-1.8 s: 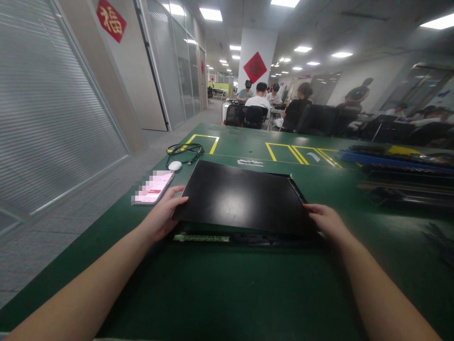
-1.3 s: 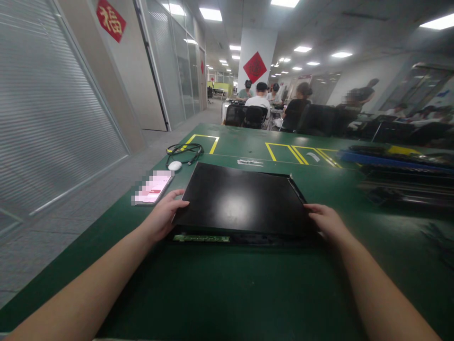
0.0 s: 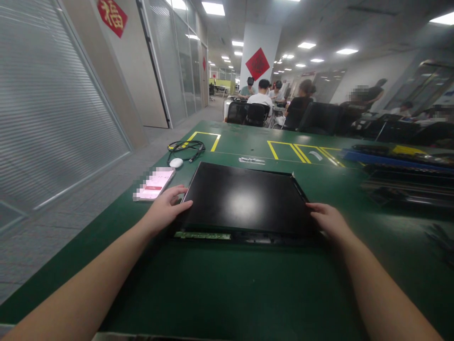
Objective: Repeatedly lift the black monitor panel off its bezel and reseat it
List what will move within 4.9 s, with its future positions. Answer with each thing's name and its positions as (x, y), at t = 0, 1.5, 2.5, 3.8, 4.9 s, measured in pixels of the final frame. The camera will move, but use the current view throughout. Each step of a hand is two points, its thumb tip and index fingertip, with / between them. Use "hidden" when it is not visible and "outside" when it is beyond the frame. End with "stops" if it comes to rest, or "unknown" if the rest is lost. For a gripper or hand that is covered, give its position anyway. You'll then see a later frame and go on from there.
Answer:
left hand: (194, 201)/(191, 192) (194, 207)/(192, 200) (189, 229)/(200, 211) (188, 205)/(191, 200) (185, 206)/(189, 194)

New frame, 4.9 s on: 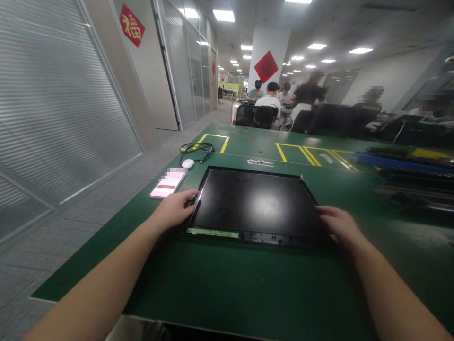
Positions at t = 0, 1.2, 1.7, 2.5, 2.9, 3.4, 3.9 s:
left hand: (196, 204)/(200, 193) (196, 191)/(197, 182) (197, 194)/(196, 182) (199, 198)/(196, 182) (199, 198)/(196, 183) (199, 195)/(194, 180) (206, 199)/(202, 184)

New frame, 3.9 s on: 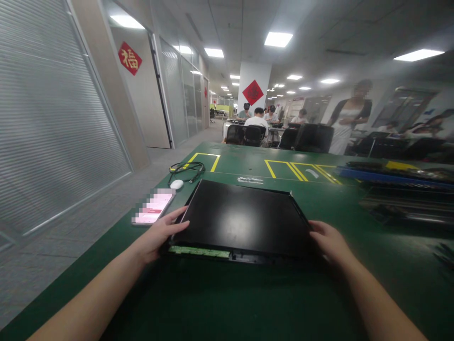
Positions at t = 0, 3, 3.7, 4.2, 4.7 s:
black monitor panel: (245, 218) hidden hidden (341, 214) (341, 214)
left hand: (194, 224)/(191, 207) (199, 241)/(206, 226) (197, 242)/(205, 228) stops

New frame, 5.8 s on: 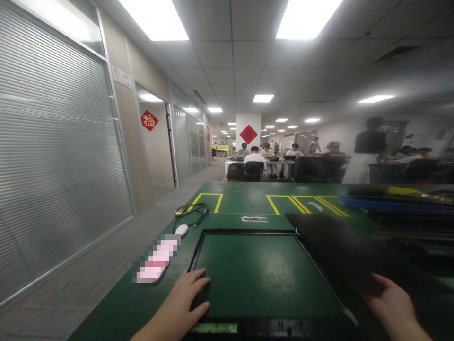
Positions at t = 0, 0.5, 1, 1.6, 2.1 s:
black monitor panel: hidden hidden (352, 253) (355, 252) (328, 239)
left hand: (204, 305)/(211, 281) (204, 306)/(212, 281) (205, 303)/(213, 281) (209, 301)/(212, 280) (207, 282)/(210, 270)

